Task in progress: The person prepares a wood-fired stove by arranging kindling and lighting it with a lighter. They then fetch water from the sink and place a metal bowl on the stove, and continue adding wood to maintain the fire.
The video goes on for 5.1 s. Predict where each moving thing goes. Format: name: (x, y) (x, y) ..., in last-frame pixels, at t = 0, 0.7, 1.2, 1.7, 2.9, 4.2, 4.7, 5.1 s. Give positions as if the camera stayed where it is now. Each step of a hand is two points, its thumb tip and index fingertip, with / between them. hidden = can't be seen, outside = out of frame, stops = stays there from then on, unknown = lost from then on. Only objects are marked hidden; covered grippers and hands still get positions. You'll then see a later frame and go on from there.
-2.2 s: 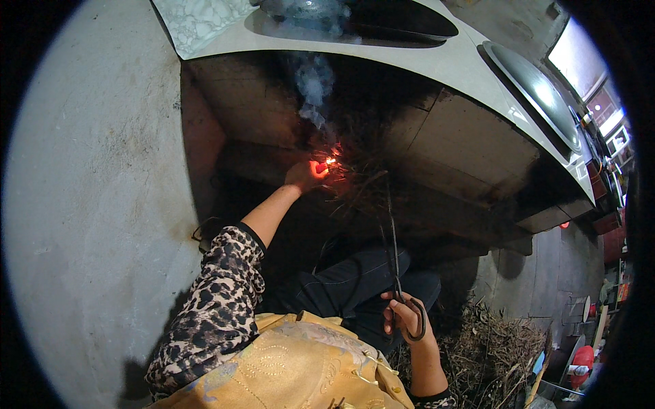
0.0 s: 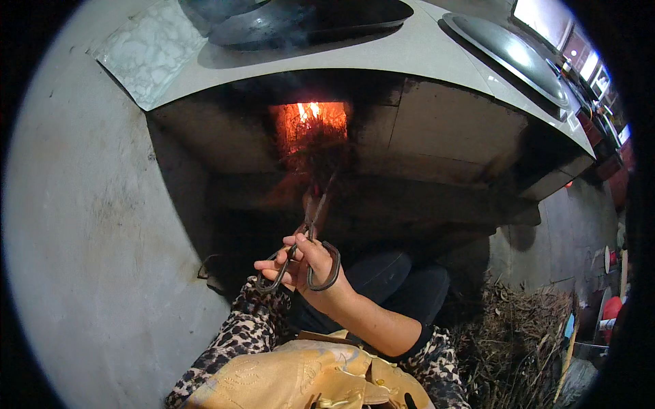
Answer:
long iron fire tongs: (310, 227) (316, 234) (357, 273) (433, 315) hidden hidden hidden hidden
bundle of dry twigs: (318, 145) (319, 134) (318, 128) (318, 128) hidden hidden hidden hidden
left hand: (328, 196)/(323, 190) (315, 178)/(311, 174) (306, 151)/(301, 150) (303, 154)/(295, 149) (442, 230)/(445, 227) unknown
right hand: (301, 236)/(288, 244) (315, 248)/(293, 260) (368, 303)/(333, 299) (452, 342)/(412, 333) (526, 230)/(532, 225) unknown

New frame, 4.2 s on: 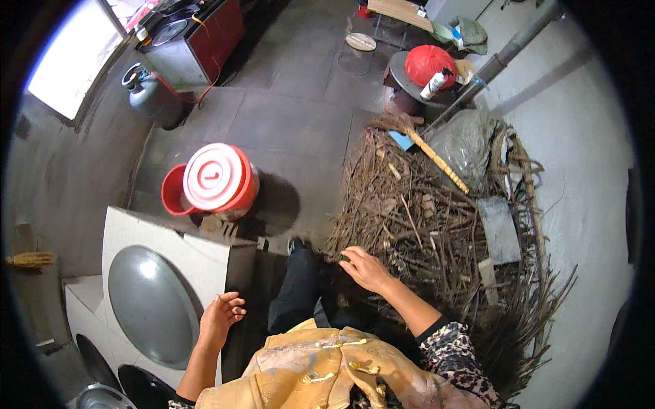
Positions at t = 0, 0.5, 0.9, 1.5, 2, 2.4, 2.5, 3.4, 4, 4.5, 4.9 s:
left hand: (218, 295)/(236, 296) (216, 106)/(219, 111) outside outside outside outside outside outside outside outside outside
right hand: (342, 264)/(344, 253) (375, 142)/(378, 148) (388, 109)/(392, 117) (349, 9)/(351, 14) (355, 8)/(356, 11) outside outside outside outside outside outside

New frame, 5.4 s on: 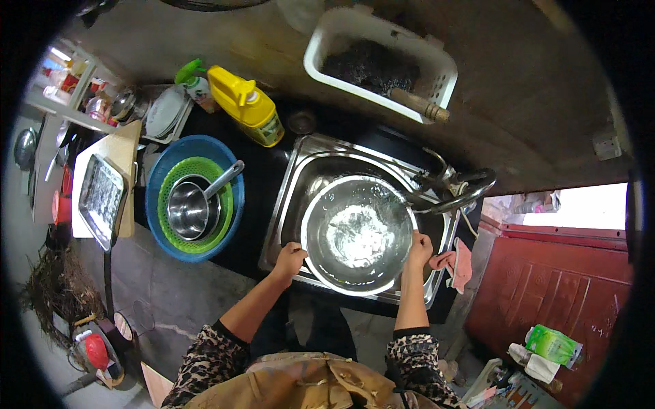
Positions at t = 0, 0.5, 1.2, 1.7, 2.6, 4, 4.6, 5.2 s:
stainless steel basin: (359, 235) (339, 271) (161, 302) (90, 285) (47, 207) (38, 137) (35, 146) (35, 155)
left hand: (307, 253)/(308, 252) (287, 301)/(283, 296) (149, 350)/(149, 347) (92, 324)/(93, 323) (42, 233)/(43, 233) (33, 150)/(33, 152) (31, 154)/(32, 155) (33, 161)/(34, 162)
right hand: (416, 231)/(414, 239) (424, 247)/(421, 250) (185, 248)/(189, 252) (86, 243)/(88, 245) (50, 177)/(51, 178) (40, 120)/(41, 120) (34, 135)/(34, 134) (33, 147)/(34, 147)

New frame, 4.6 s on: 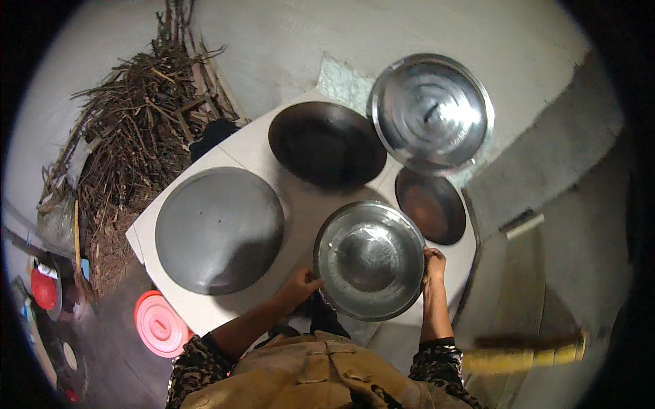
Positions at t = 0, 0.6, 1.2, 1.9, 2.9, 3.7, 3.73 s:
stainless steel basin: (370, 261) (379, 166) (386, 162) (383, 101) (169, 355) hidden hidden
left hand: (322, 282)/(317, 282) (341, 197)/(337, 201) (355, 189)/(356, 193) (354, 192)/(356, 190) outside outside outside
right hand: (424, 249)/(426, 254) (409, 170)/(408, 176) (415, 169)/(417, 171) (386, 94)/(385, 92) (221, 325)/(221, 322) outside outside

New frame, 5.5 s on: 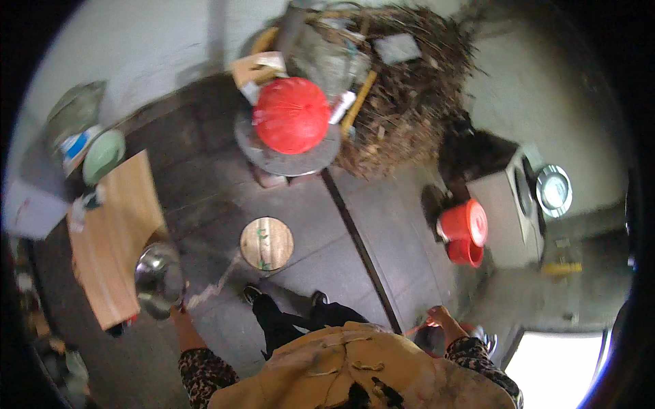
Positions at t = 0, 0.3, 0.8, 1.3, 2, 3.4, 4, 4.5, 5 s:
stainless steel basin: (160, 280) (134, 252) (134, 252) (134, 252) hidden hidden hidden hidden hidden
left hand: (172, 299)/(177, 300) (180, 280)/(177, 282) (315, 225)/(325, 235) (462, 188)/(464, 197) (456, 121)/(455, 133) (458, 104)/(454, 104) (463, 100)/(457, 98) (475, 96)/(471, 94) (466, 96)/(463, 92)
right hand: (425, 316)/(425, 317) (407, 344)/(406, 350) (411, 282)/(413, 280) (458, 196)/(464, 182) (456, 271)/(452, 273) (492, 160)/(492, 162) (503, 141)/(499, 142) (496, 144)/(494, 147) (500, 138)/(499, 140)

